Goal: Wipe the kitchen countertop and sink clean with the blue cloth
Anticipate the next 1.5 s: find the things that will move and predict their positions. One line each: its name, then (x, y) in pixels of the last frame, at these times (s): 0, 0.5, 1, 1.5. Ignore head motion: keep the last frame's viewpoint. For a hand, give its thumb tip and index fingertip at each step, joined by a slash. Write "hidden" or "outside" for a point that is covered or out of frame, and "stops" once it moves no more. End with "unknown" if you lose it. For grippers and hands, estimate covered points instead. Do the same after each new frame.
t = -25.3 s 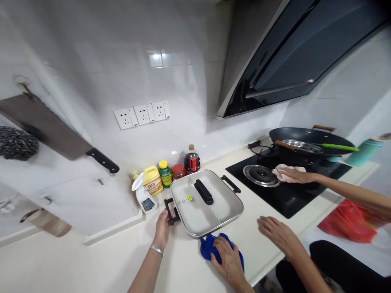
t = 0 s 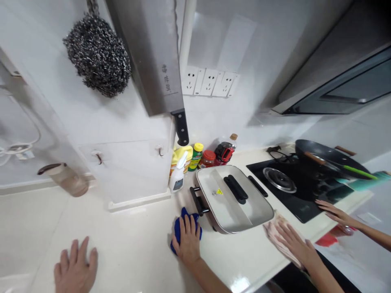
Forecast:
blue cloth: (186, 231) (179, 206) (181, 214) (160, 262)
right hand: (174, 236)/(181, 218) (169, 207)/(177, 195) (168, 218)/(177, 203) (145, 273)/(154, 247)

